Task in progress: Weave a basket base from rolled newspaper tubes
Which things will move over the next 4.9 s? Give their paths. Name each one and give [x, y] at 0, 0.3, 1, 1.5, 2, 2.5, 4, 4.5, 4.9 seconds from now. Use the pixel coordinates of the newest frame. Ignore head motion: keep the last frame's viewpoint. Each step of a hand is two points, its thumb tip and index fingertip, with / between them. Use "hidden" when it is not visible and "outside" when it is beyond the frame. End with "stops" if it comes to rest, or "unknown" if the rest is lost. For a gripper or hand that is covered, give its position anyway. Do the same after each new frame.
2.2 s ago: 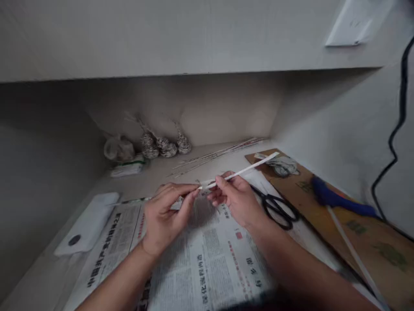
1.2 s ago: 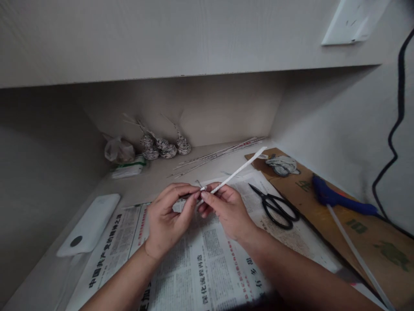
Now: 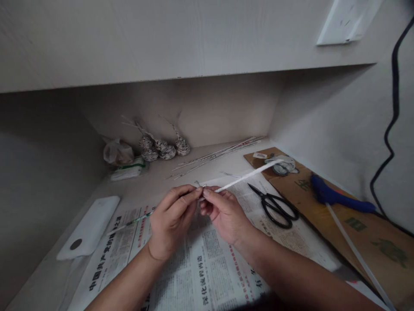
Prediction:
rolled newspaper tube with green print: [149, 213] [149, 213] [141, 217] [135, 216] [142, 212] [143, 212] [146, 209] stops
long white rolled paper tube: [245, 177] [242, 177] [245, 199] [241, 181] [245, 176] [239, 178] [243, 175] stops
left hand: [193, 200]/[201, 192] [194, 200]/[204, 191] [193, 192]/[194, 187] [187, 187]/[186, 184] [191, 190]/[190, 188] [193, 192]/[194, 190] [194, 194]/[196, 193] stops
right hand: [204, 191]/[202, 191] [204, 190]/[201, 190] [202, 195]/[203, 191] [209, 183]/[203, 185] [221, 175]/[216, 179] [220, 175]/[214, 181] [210, 182]/[209, 186] stops

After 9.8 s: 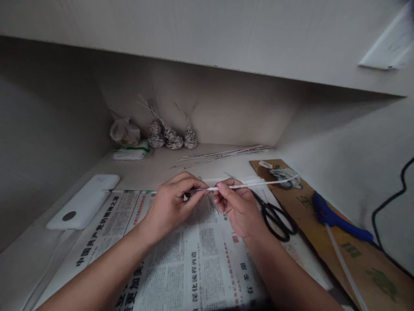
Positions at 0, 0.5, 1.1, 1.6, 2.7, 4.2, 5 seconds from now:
rolled newspaper tube with green print: [155, 191] [156, 189] [153, 189] [152, 188] [152, 182] stops
long white rolled paper tube: [256, 184] [255, 185] [252, 184] [219, 195] [220, 199] [221, 196] [221, 200]
left hand: [206, 191]/[209, 190] [204, 193]/[209, 192] [202, 190]/[206, 190] [200, 191]/[205, 192] [198, 192]/[203, 192] [198, 191]/[202, 191] [198, 192]/[199, 192]
right hand: [219, 184]/[219, 189] [218, 184]/[216, 190] [213, 186]/[210, 205] [209, 195]/[208, 191] [209, 197]/[204, 193] [215, 193]/[209, 189] [212, 198]/[207, 193]

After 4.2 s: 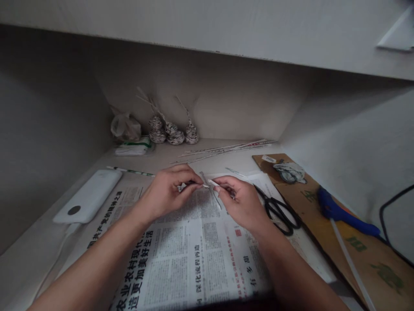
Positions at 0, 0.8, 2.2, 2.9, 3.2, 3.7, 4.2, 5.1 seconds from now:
long white rolled paper tube: [224, 190] [223, 194] [225, 197] [243, 207] [242, 206] [215, 192] [213, 193] [207, 193]
short rolled paper piece: [234, 170] [234, 170] [234, 170] [234, 170] [235, 171] [215, 187] [217, 187] [213, 189]
left hand: [200, 186]/[204, 185] [200, 186]/[201, 186] [199, 188]/[200, 183] [198, 192]/[199, 192] [199, 193]/[200, 194] [201, 190]/[200, 190] [202, 190]/[204, 179] [201, 192]/[207, 182]
right hand: [217, 188]/[211, 183] [215, 193]/[209, 187] [215, 195]/[212, 188] [245, 170]/[243, 171] [240, 172]/[238, 173] [219, 188]/[211, 190] [216, 189]/[208, 187] [212, 191]/[205, 191]

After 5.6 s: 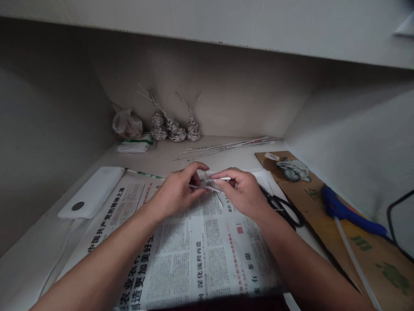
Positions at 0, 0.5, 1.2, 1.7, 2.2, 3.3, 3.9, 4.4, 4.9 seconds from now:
rolled newspaper tube with green print: [155, 176] [154, 178] [161, 168] [172, 170] [174, 169] stops
long white rolled paper tube: [215, 189] [218, 185] [261, 124] [277, 132] [259, 132] [260, 141] [279, 155] [274, 153] [268, 152]
short rolled paper piece: [219, 179] [225, 167] [212, 177] [220, 178] [221, 178] [222, 177] [223, 178] [219, 177] [220, 178]
left hand: [207, 190]/[207, 171] [204, 184]/[201, 170] [205, 175]/[204, 166] [211, 181]/[209, 175] [213, 181]/[210, 175] [214, 181]/[210, 177] [213, 182]/[211, 178] [210, 179]/[208, 178] [210, 180]/[207, 178]
right hand: [217, 180]/[211, 178] [228, 169]/[221, 163] [218, 181]/[215, 177] [218, 178]/[221, 180] [219, 177]/[222, 180] [216, 177]/[216, 175] stops

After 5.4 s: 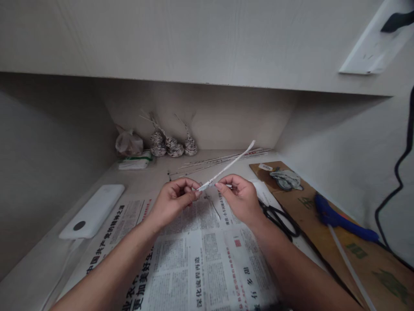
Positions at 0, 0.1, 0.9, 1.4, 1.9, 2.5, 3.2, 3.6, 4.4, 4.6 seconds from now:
rolled newspaper tube with green print: [171, 180] [170, 178] [152, 190] [153, 174] [154, 166] [152, 172] [151, 154] [149, 156] [152, 152] [153, 151]
long white rolled paper tube: [229, 166] [227, 161] [211, 164] [232, 180] [195, 192] [178, 199] [179, 186] [165, 183] [169, 179] [170, 177]
short rolled paper piece: [216, 184] [222, 179] [229, 175] [235, 174] [226, 175] [218, 184] [217, 183] [210, 186] [215, 190] [216, 190]
left hand: [202, 192]/[200, 190] [200, 189]/[197, 188] [195, 189]/[197, 179] [189, 187]/[196, 184] [158, 185]/[173, 175] [208, 218]/[209, 221] [206, 201]/[212, 202] [197, 188]/[198, 183] [198, 191]/[199, 189] [198, 193]/[201, 191]
right hand: [218, 183]/[219, 186] [222, 179]/[224, 181] [231, 175]/[232, 176] [230, 174]/[230, 172] [224, 177]/[223, 175] [217, 184]/[219, 184] [221, 186]/[218, 185] [217, 191]/[212, 192] [212, 192]/[213, 190] [212, 190]/[215, 192]

